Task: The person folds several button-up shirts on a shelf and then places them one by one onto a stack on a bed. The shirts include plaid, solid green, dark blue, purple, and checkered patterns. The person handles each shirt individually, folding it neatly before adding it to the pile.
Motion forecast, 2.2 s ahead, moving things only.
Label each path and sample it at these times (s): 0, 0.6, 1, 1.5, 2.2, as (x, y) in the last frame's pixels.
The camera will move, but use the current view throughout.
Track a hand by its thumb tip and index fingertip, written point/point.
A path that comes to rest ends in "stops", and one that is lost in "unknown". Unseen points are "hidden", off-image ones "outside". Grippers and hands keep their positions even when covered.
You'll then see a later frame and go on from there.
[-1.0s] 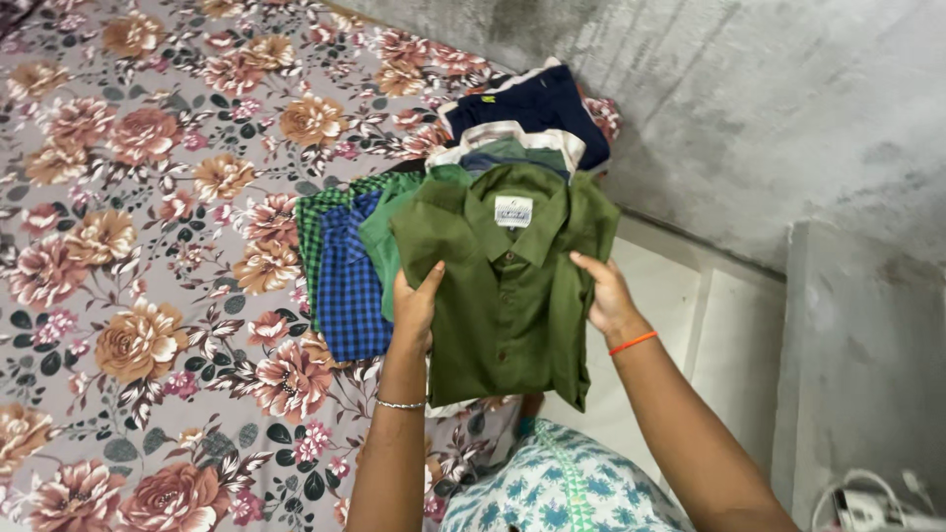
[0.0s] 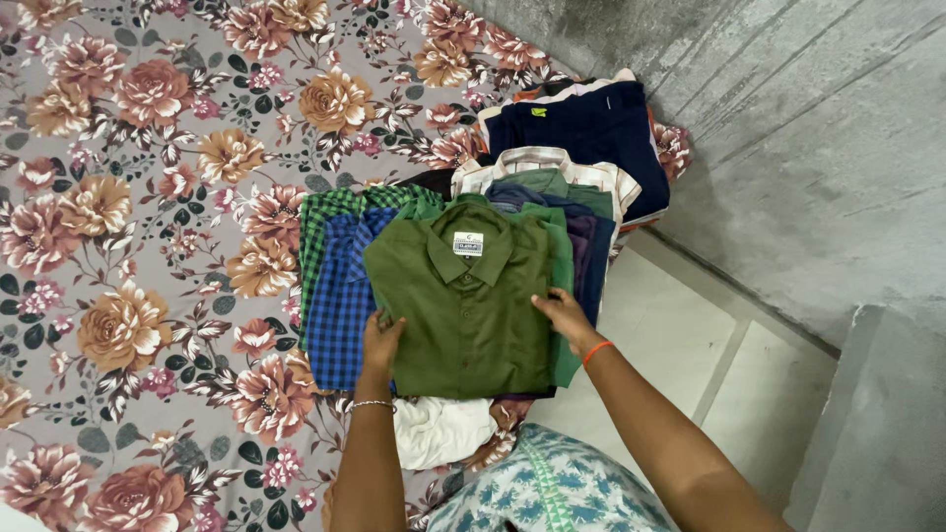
olive green button-up shirt: (466, 306) (474, 306) (489, 326) (511, 333) (511, 333)
left hand: (404, 319)/(387, 307) (398, 357)/(388, 354) (477, 359)/(460, 335) (576, 440)/(582, 393) outside
right hand: (535, 299)/(546, 293) (557, 336)/(557, 339) (566, 363)/(571, 349) (601, 448)/(608, 412) outside

